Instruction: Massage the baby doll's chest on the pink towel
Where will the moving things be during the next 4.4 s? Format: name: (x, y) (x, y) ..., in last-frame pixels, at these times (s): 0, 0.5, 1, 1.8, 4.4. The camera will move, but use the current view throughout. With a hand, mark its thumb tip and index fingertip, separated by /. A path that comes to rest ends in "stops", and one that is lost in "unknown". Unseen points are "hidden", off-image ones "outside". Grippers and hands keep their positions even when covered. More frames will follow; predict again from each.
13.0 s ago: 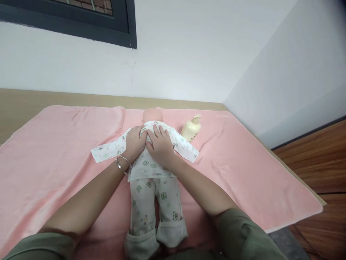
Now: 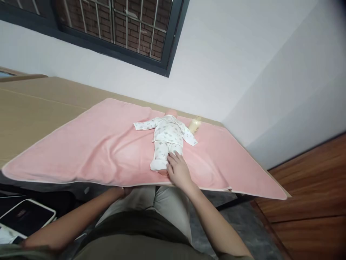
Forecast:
right hand: (168, 164)/(166, 156) (177, 166)/(176, 159) (179, 165)/(174, 169) (200, 108)/(197, 106) (172, 109)/(164, 112)

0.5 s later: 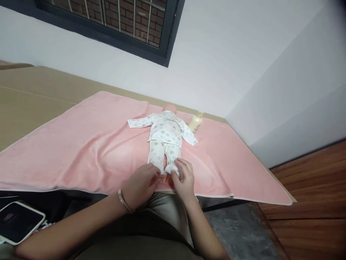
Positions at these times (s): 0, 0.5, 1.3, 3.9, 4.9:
right hand: (174, 171)/(173, 163) (176, 170)/(171, 174) (201, 104)/(199, 102) (169, 106)/(161, 109) (166, 117)/(169, 113)

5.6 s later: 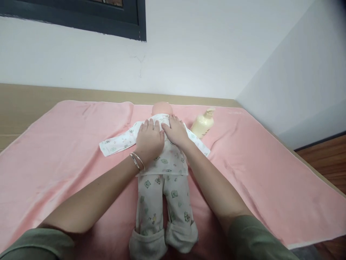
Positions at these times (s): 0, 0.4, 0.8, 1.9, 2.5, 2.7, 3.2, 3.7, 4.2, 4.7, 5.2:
left hand: (161, 130)/(157, 122) (154, 123)/(155, 129) (159, 133)/(158, 138) (159, 131)/(157, 134) (156, 124)/(156, 129) (159, 131)/(158, 133) (156, 124)/(152, 132) (156, 123)/(155, 121) (157, 124)/(158, 123) (159, 130)/(159, 130) (158, 126)/(156, 129)
right hand: (163, 123)/(170, 115) (162, 131)/(168, 126) (164, 125)/(169, 123) (164, 126)/(168, 118) (164, 130)/(166, 131) (163, 126)/(168, 121) (163, 131)/(164, 133) (162, 126)/(166, 120) (163, 126)/(167, 120) (163, 126)/(165, 124) (163, 130)/(164, 131)

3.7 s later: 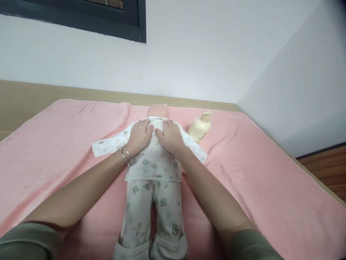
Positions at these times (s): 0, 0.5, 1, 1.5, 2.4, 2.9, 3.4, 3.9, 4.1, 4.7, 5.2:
left hand: (152, 125)/(152, 122) (153, 126)/(155, 125) (154, 132)/(155, 132) (154, 128)/(153, 131) (156, 135)/(157, 131) (153, 127)/(151, 123) (155, 127)/(154, 126) (154, 128)/(154, 126) (155, 130)/(155, 133) (154, 135)/(158, 138) (154, 128)/(154, 133)
right hand: (158, 128)/(163, 122) (159, 128)/(164, 121) (159, 128)/(162, 126) (158, 132)/(160, 133) (161, 127)/(165, 121) (157, 133)/(158, 133) (159, 128)/(164, 120) (159, 127)/(163, 122) (160, 128)/(162, 127) (161, 130)/(162, 127) (160, 133)/(160, 138)

